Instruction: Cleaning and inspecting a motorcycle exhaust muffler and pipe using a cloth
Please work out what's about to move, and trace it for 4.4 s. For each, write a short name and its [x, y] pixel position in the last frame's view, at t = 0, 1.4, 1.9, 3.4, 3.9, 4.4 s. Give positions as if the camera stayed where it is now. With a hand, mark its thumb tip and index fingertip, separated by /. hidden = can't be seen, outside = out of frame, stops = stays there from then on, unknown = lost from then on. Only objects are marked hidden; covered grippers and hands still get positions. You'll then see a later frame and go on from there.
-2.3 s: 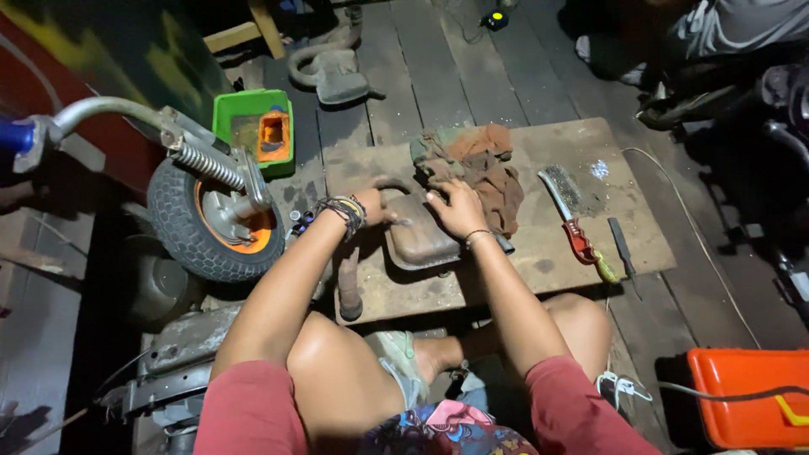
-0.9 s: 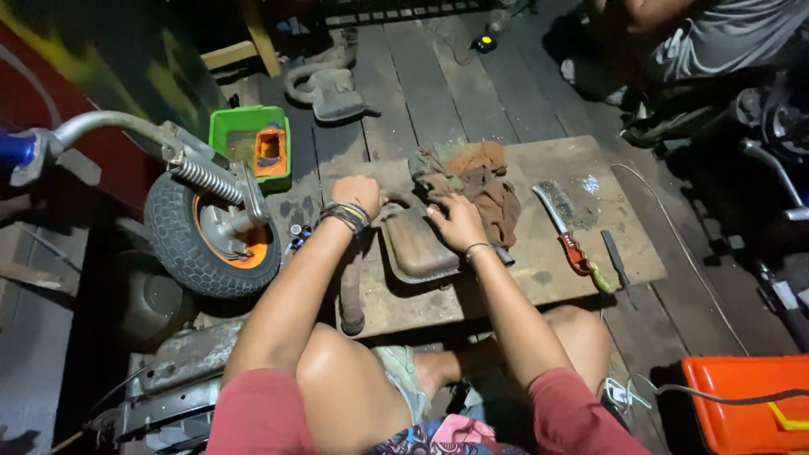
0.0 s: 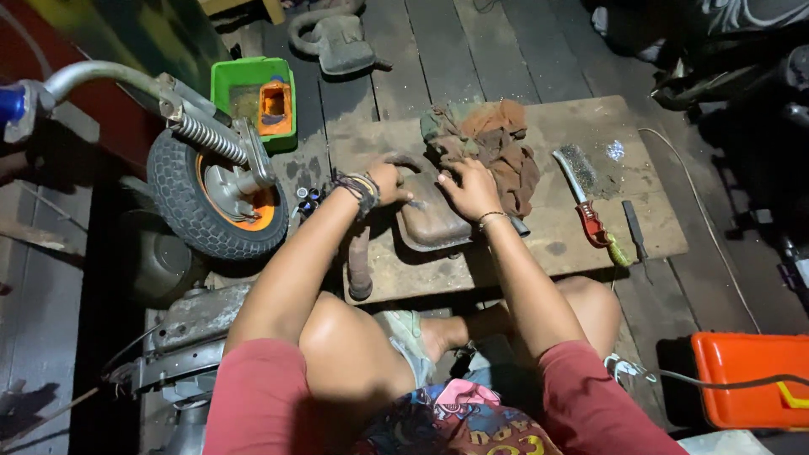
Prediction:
small grey piece of sandpaper: [415, 202] [414, 183] [428, 210] [434, 205] [417, 177] [409, 167]
left hand: [411, 199]/[398, 192] [407, 174]/[386, 174] [427, 199]/[415, 193] [430, 195]/[415, 193] [410, 174]/[396, 170] [402, 163]/[391, 164]
right hand: [440, 178]/[442, 168] [442, 180]/[445, 176] [442, 180]/[444, 175] [442, 175]/[445, 172] [446, 171]/[446, 168] [472, 156]/[464, 161]

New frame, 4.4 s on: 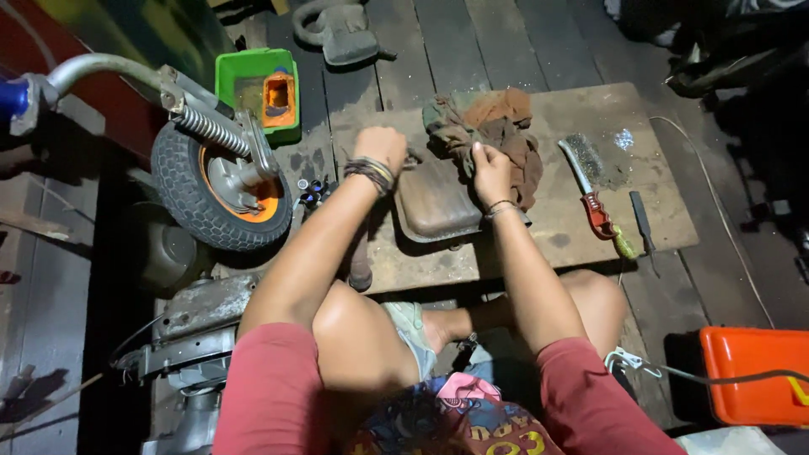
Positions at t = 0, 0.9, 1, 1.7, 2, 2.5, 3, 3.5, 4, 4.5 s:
brown and green rag: [490, 134] [485, 133] [485, 131] [467, 160] [467, 157] [460, 158] [478, 141] [474, 147] [458, 160] [495, 128]
small grey piece of sandpaper: [412, 159] [402, 158] [404, 159] [362, 164] [365, 166] [368, 168] [369, 170] [366, 170] [374, 175] [372, 167]
left hand: [405, 155]/[393, 156] [399, 151]/[386, 151] [396, 151]/[381, 150] [361, 181]/[350, 181] [363, 183]/[354, 179] [365, 189]/[354, 186] [364, 187]/[352, 186] [363, 186]/[352, 185] [365, 193]/[357, 192] [366, 183]/[358, 181]
right hand: [477, 147]/[469, 152] [473, 170]/[463, 156] [471, 168]/[462, 155] [405, 220]/[397, 209] [406, 208]/[390, 192] [398, 217]/[386, 205] [467, 145]/[460, 137] [415, 179]/[415, 174] [379, 203]/[388, 203] [499, 143]/[507, 148]

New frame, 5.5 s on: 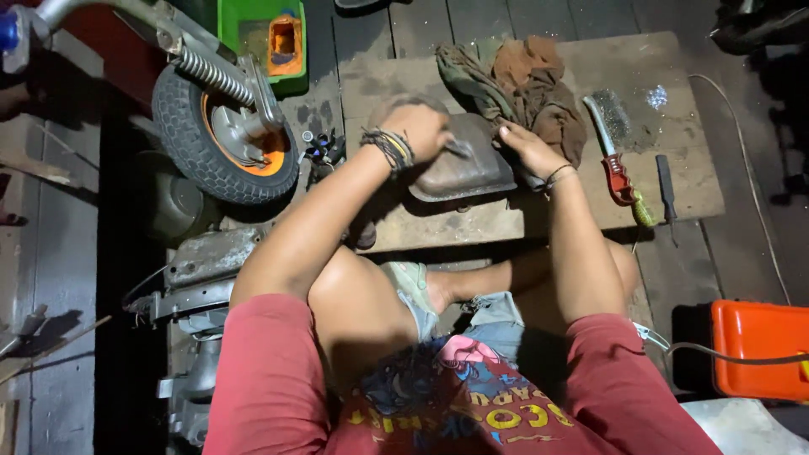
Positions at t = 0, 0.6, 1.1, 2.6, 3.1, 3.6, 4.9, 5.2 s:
small grey piece of sandpaper: [459, 148] [460, 137] [467, 129] [466, 137] [461, 140] [458, 144] [411, 141] [419, 150]
left hand: [451, 138]/[440, 136] [449, 125]/[439, 127] [456, 120]/[442, 119] [455, 128]/[439, 128] [456, 135]/[438, 132] [449, 137]/[431, 133] [406, 138]/[394, 137] [408, 137]/[395, 135]
right hand: [499, 127]/[497, 121] [492, 130]/[492, 122] [493, 131]/[494, 119] [490, 145]/[496, 127] stops

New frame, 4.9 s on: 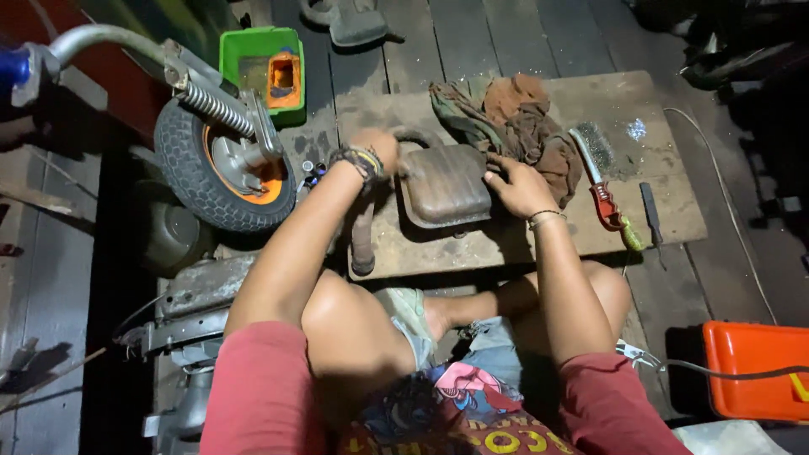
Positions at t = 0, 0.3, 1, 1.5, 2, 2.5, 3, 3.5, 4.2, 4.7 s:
small grey piece of sandpaper: [404, 169] [412, 178] [409, 146] [426, 181] hidden hidden hidden [429, 174] [414, 153] [447, 188]
left hand: [400, 166]/[388, 165] [402, 166]/[390, 164] [398, 153]/[380, 152] [425, 172]/[410, 162] [387, 134]/[374, 136] [391, 137]/[378, 139] [388, 122]/[375, 130] [424, 166]/[405, 163] [404, 147]/[391, 146] [440, 179]/[426, 171]

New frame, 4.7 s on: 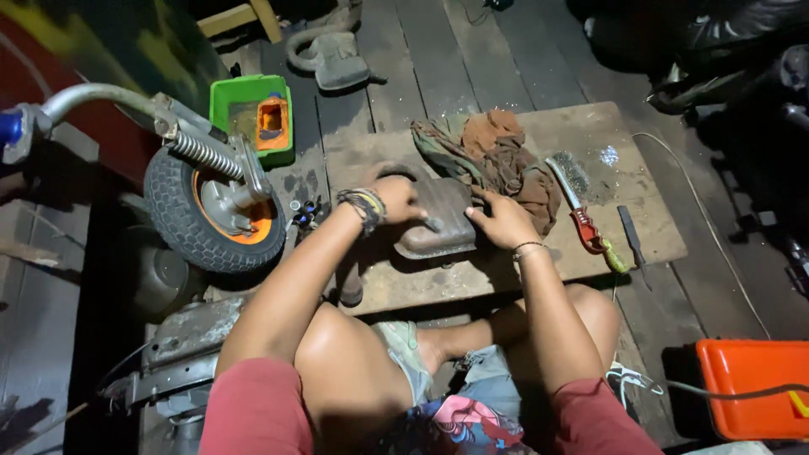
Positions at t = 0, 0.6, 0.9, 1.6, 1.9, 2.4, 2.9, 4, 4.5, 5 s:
small grey piece of sandpaper: [432, 224] [399, 186] [417, 202] [430, 214] [432, 203] [421, 204] [424, 203] [413, 186] [415, 164] [422, 222]
rusty muffler with curved pipe: [435, 219] [431, 217] [432, 216] [442, 221] [439, 224] [436, 222] [433, 221] [415, 228] [415, 228] [421, 226]
left hand: [425, 215]/[411, 208] [389, 178]/[375, 176] [411, 199]/[391, 193] [426, 207]/[412, 200] [433, 200]/[418, 196] [421, 197]/[403, 190] [418, 199]/[402, 192] [403, 179]/[381, 178] [414, 174]/[411, 161] [378, 199]/[357, 196]
right hand: [466, 209]/[473, 192] [467, 210]/[475, 192] [467, 209]/[474, 190] [467, 208]/[477, 196] [466, 211]/[476, 200] [465, 211]/[471, 196] [467, 211]/[475, 196] [417, 199]/[435, 197] [417, 166]/[411, 171] [435, 212]/[442, 202]

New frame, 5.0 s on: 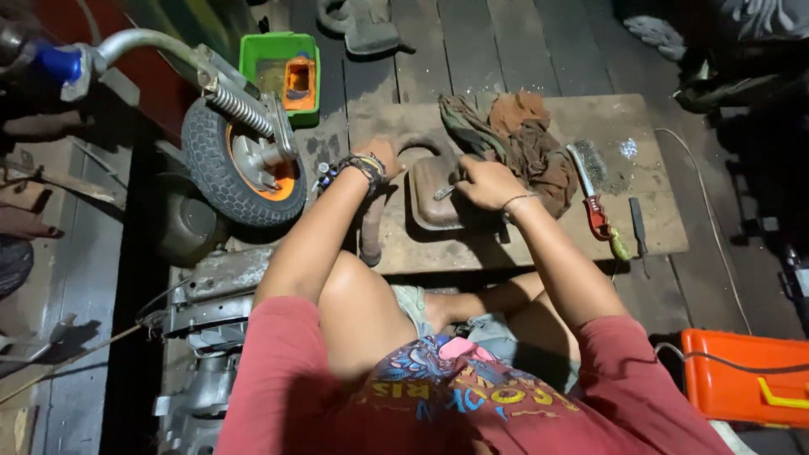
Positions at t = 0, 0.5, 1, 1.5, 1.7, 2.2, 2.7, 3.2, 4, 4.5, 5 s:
small grey piece of sandpaper: [444, 192] [457, 173] [457, 164] [456, 169] [455, 164] [454, 152] [456, 163] [452, 174] [460, 161] stops
left hand: [404, 166]/[383, 162] [415, 174]/[393, 160] [434, 189]/[404, 161] [434, 202]/[402, 168] [432, 203]/[400, 173] [427, 195]/[404, 159] [431, 210]/[404, 171] [434, 208]/[403, 170] [427, 206]/[399, 172] [427, 205]/[399, 168] [426, 207]/[397, 175]
right hand: [458, 183]/[464, 174] [456, 181]/[463, 173] [452, 175]/[454, 164] [452, 181]/[455, 172] [467, 144]/[472, 145] [455, 152]/[465, 150] [454, 166]/[460, 160] [445, 188]/[452, 178] [457, 149]/[470, 146] [470, 153]/[482, 148] [463, 154]/[470, 148]

